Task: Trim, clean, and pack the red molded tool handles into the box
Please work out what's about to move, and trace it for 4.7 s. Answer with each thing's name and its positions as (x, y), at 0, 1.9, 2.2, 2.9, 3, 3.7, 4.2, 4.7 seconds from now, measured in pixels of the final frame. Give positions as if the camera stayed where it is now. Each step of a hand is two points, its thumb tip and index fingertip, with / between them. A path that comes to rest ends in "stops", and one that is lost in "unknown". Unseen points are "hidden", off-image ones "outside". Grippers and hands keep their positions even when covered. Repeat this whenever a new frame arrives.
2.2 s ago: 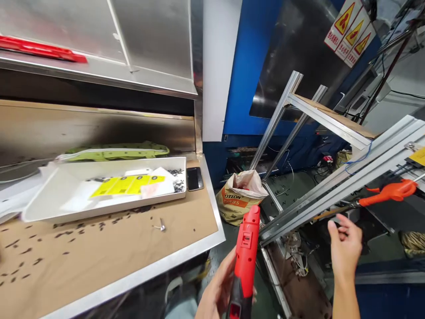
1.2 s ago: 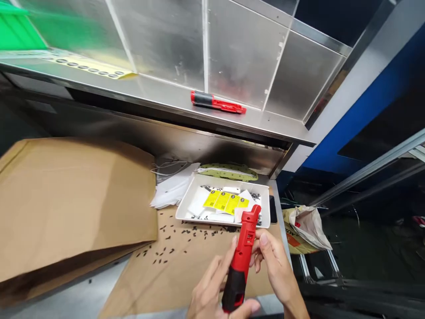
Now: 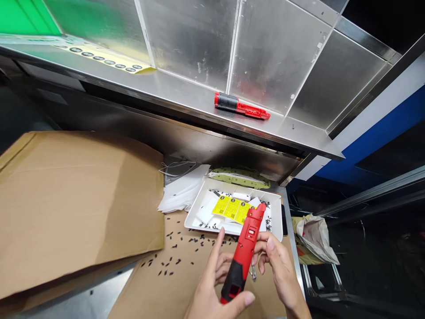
red molded tool handle with black grip: (244, 253) hidden (249, 225) (252, 235) (253, 235) (246, 231) (244, 235) (240, 241)
white wrapping sheet: hidden (195, 180) (209, 190) (236, 204) (239, 206) (231, 215) (243, 227) (247, 231)
left hand: (247, 286)/(221, 232) (204, 189)/(200, 194) (226, 203)/(222, 210) (248, 218)/(245, 227) (251, 222)/(248, 231) (233, 216)/(241, 210) (241, 228)/(247, 219) (248, 236)/(257, 225)

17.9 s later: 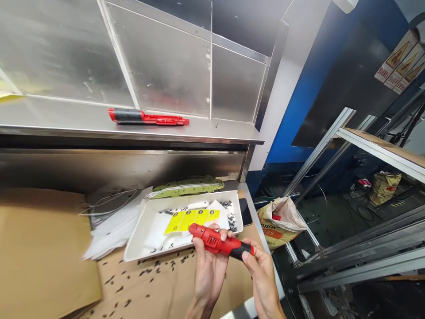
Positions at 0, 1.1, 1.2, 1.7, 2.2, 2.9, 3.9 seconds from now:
left hand: (198, 237)/(215, 230) (192, 234)/(208, 229) (192, 233)/(209, 230) (199, 233)/(210, 230) (190, 231)/(206, 229) (196, 233)/(208, 227) (203, 233)/(215, 227)
right hand: (244, 252)/(240, 245) (247, 256)/(239, 241) (246, 259)/(238, 242) (237, 270)/(233, 256) (243, 272)/(238, 247) (234, 282)/(236, 249) (239, 267)/(234, 262)

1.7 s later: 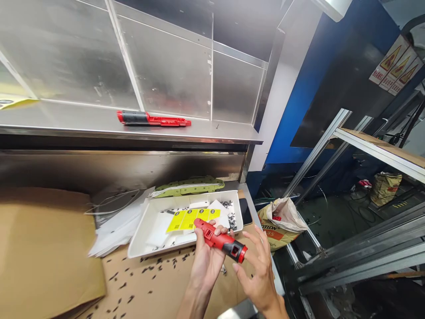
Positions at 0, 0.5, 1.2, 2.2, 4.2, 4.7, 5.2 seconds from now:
red molded tool handle with black grip: (220, 240) (214, 236) (217, 239) (223, 242) hidden hidden (187, 257)
left hand: (200, 229)/(211, 225) (191, 226)/(207, 224) (198, 229)/(209, 222) (204, 230)/(215, 223) unknown
right hand: (237, 264)/(233, 250) (242, 264)/(237, 242) (233, 275)/(236, 244) (239, 262)/(234, 256) unknown

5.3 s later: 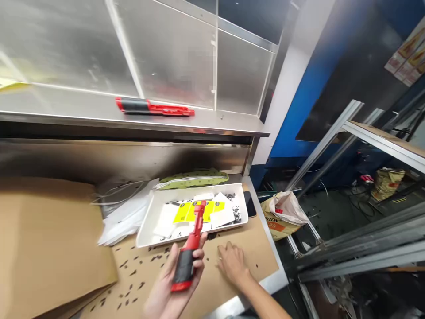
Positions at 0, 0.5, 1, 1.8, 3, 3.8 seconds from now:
red molded tool handle with black grip: (191, 247) (216, 249) (222, 264) (226, 264) (228, 261) (235, 261)
small metal nippers: (229, 256) (255, 252) (231, 305) hidden (243, 297) (261, 296)
left hand: (182, 248)/(197, 235) (210, 247)/(216, 230) (212, 260)/(220, 239) (217, 256)/(223, 245) (221, 253)/(230, 233) (226, 249)/(238, 239)
right hand: (215, 255)/(220, 252) (259, 264)/(265, 245) (238, 318)/(244, 312) unknown

